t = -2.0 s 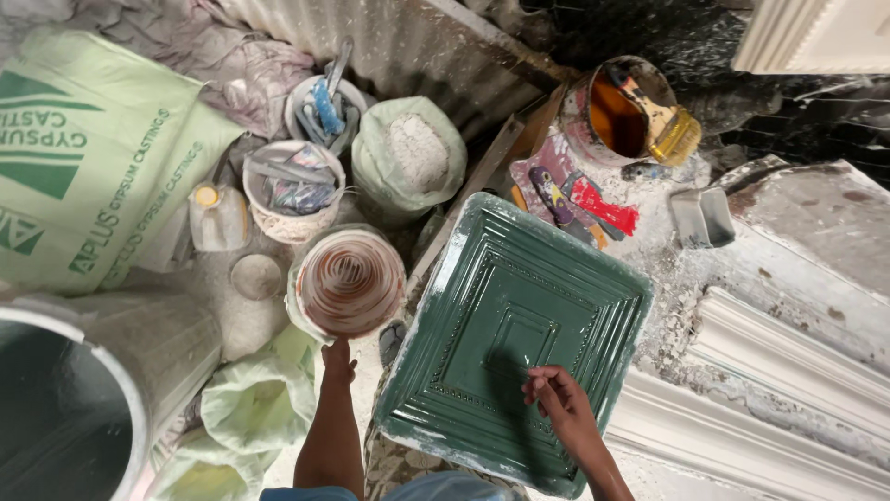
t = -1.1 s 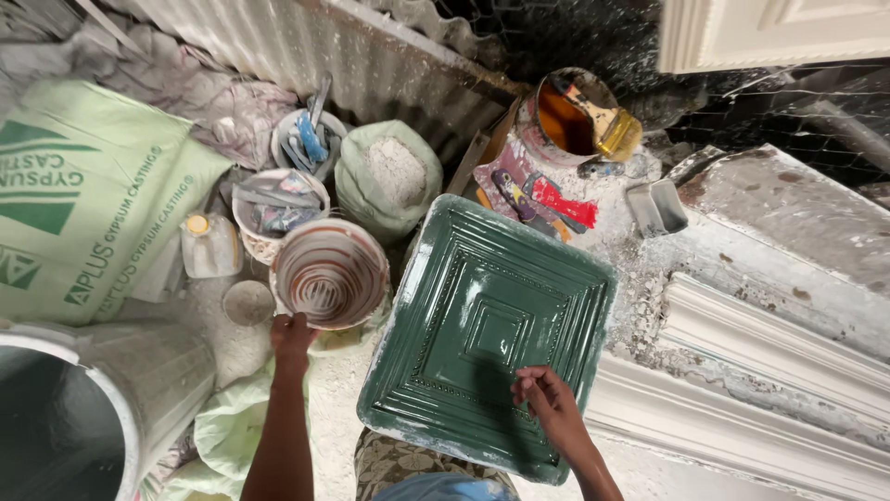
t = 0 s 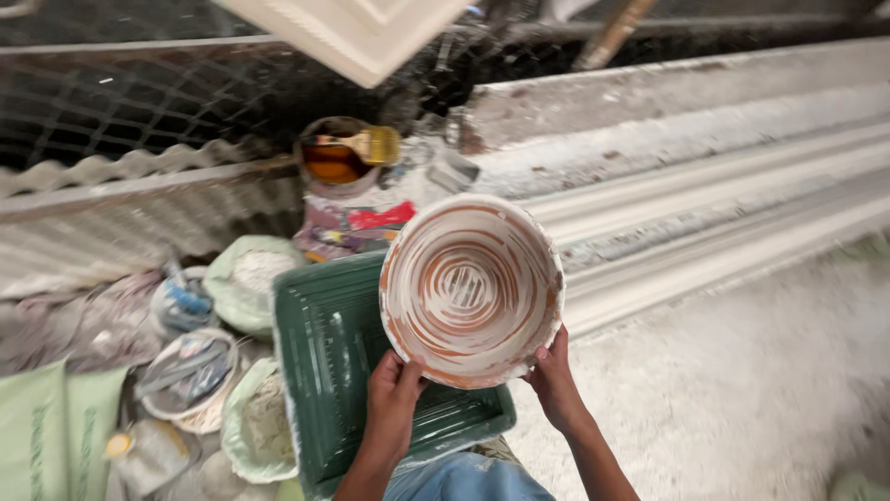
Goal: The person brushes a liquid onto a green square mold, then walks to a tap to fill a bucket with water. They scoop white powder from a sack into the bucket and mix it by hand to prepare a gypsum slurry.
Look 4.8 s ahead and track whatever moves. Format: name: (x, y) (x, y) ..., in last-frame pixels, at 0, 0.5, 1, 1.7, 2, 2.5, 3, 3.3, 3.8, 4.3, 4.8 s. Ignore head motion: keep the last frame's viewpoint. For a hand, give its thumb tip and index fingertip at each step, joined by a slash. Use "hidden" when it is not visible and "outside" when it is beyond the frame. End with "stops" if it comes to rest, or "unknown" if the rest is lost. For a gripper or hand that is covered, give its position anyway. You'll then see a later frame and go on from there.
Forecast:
plaster-streaked orange bucket: (471, 289) (613, 351) (762, 468) (804, 450) (860, 422) outside outside outside outside outside outside
left hand: (416, 358)/(423, 354) (554, 396)/(556, 389) (692, 453)/(674, 453) (761, 391)/(747, 390) (837, 363)/(818, 365) outside outside outside outside outside outside
right hand: (541, 347)/(545, 312) (634, 428)/(665, 402) outside outside (880, 488)/(887, 492) outside outside outside outside outside outside

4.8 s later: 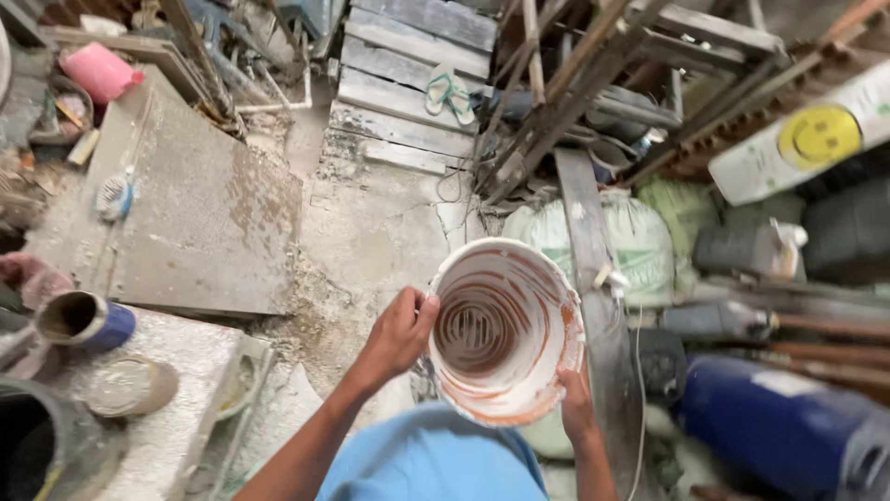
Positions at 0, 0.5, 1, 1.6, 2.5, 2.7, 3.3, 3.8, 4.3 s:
plaster-streaked orange bucket: (503, 331) (460, 155) outside outside (326, 13) (320, 29) (286, 94) (317, 204) (317, 236)
left hand: (433, 295)/(424, 308) (406, 151)/(398, 164) outside outside (373, 11)/(389, 25) (370, 33)/(386, 43) (336, 97)/(342, 108) (346, 202)/(353, 206) (336, 228)/(352, 234)
right hand: (561, 368)/(560, 337) (520, 137)/(511, 120) outside outside outside outside/(261, 5) (242, 62)/(230, 74) (281, 172)/(271, 183) (286, 172)/(279, 185)

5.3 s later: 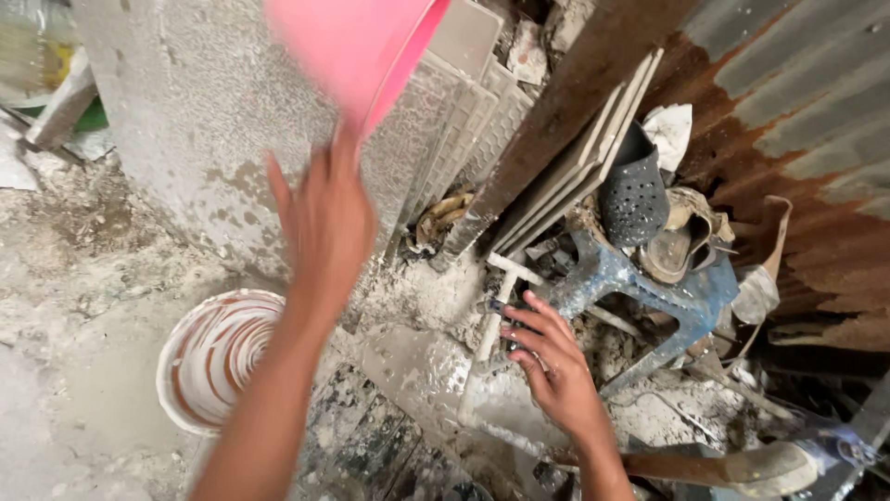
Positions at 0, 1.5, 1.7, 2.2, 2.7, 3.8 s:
pink plastic dipper: (355, 49) (449, 299) stops
black tap handle: (512, 302) (495, 291) stops
left hand: (351, 176)/(345, 122) (423, 333)/(419, 348) (424, 329)/(416, 345) (421, 329)/(414, 348) (420, 331)/(416, 355) (421, 333)/(415, 355)
right hand: (508, 349)/(500, 330) (487, 293)/(487, 280) (488, 293)/(491, 280) (510, 291)/(506, 279) (522, 305)/(501, 288) (525, 306)/(503, 285)

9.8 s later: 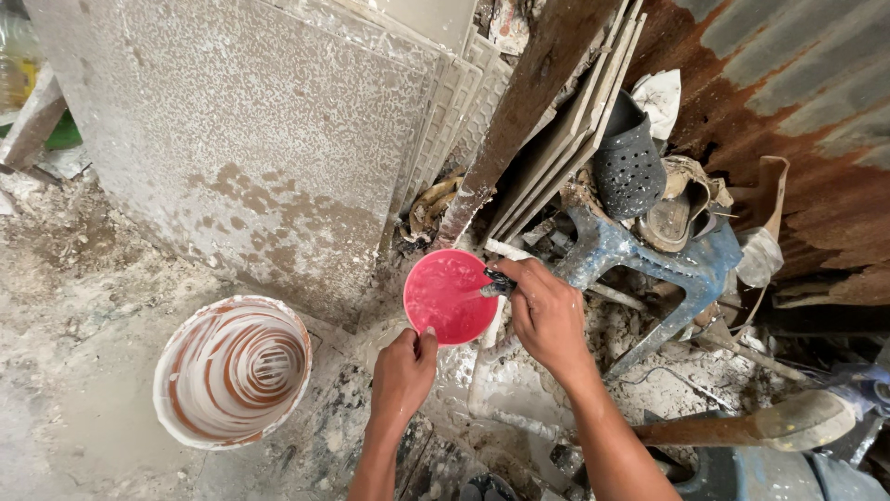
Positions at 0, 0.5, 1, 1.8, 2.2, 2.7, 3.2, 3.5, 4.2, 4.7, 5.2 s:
pink plastic dipper: (451, 296) (448, 295) (448, 296) (449, 300) (448, 300) (450, 301) (451, 302) (453, 302) (452, 301) (371, 310) (217, 375)
black tap handle: (501, 280) (500, 280) (501, 279) (501, 280) (500, 281) (500, 282) (500, 281) (501, 281) (504, 285) (520, 285) (520, 285)
left hand: (429, 333)/(430, 357) (428, 331)/(427, 354) (428, 332)/(429, 355) (430, 336)/(429, 360) (430, 336)/(428, 358) (431, 339)/(428, 364) (431, 340)/(425, 364) (433, 341)/(428, 364) (432, 341)/(426, 366) (356, 354)/(350, 377) (233, 413)/(236, 435)
right hand: (524, 287)/(500, 267) (526, 288)/(501, 266) (527, 287)/(501, 266) (528, 286)/(501, 266) (527, 289)/(499, 266) (529, 289)/(501, 268) (526, 288)/(500, 267) (526, 288)/(501, 267) (535, 300)/(510, 309) (508, 357)/(501, 373) (310, 358)/(314, 348)

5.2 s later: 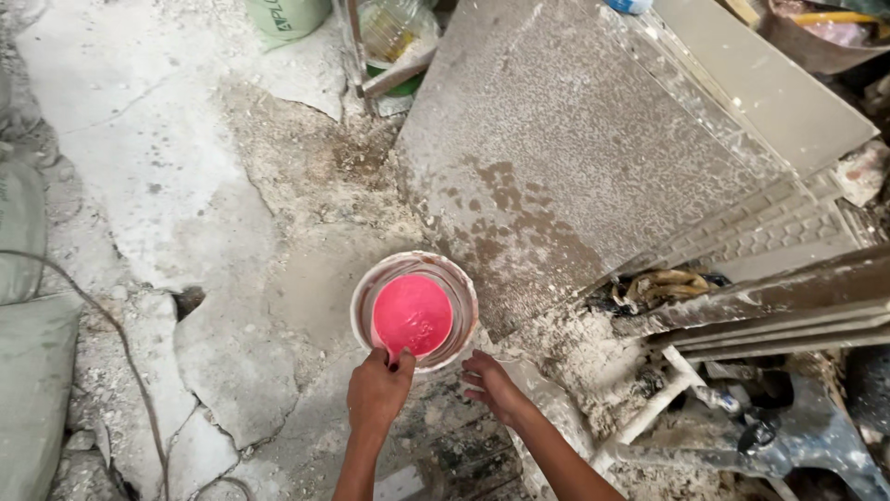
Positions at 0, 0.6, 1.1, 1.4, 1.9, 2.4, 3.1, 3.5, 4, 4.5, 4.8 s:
pink plastic dipper: (412, 316) (387, 330) (345, 316) (363, 306) (492, 289) (662, 405) (653, 388) (644, 382) (650, 390) stops
black tap handle: (751, 422) (751, 422) (751, 422) (751, 422) (751, 422) (737, 411) (732, 402) (731, 404) (734, 406) (732, 411) (729, 412)
left hand: (407, 351)/(395, 369) (390, 361)/(374, 372) (366, 352)/(350, 355) (379, 352)/(368, 348) (480, 337)/(467, 335) (626, 438)/(601, 431) (616, 419)/(595, 421) (606, 415)/(593, 425) stops
right hand: (470, 349)/(469, 342) (467, 345)/(458, 341) (465, 343)/(456, 343) (489, 354)/(483, 345) outside (708, 393)/(718, 383) (759, 407)/(751, 380) (764, 421)/(742, 388) (767, 426)/(740, 394) (766, 428)/(734, 396) (765, 432)/(728, 400)

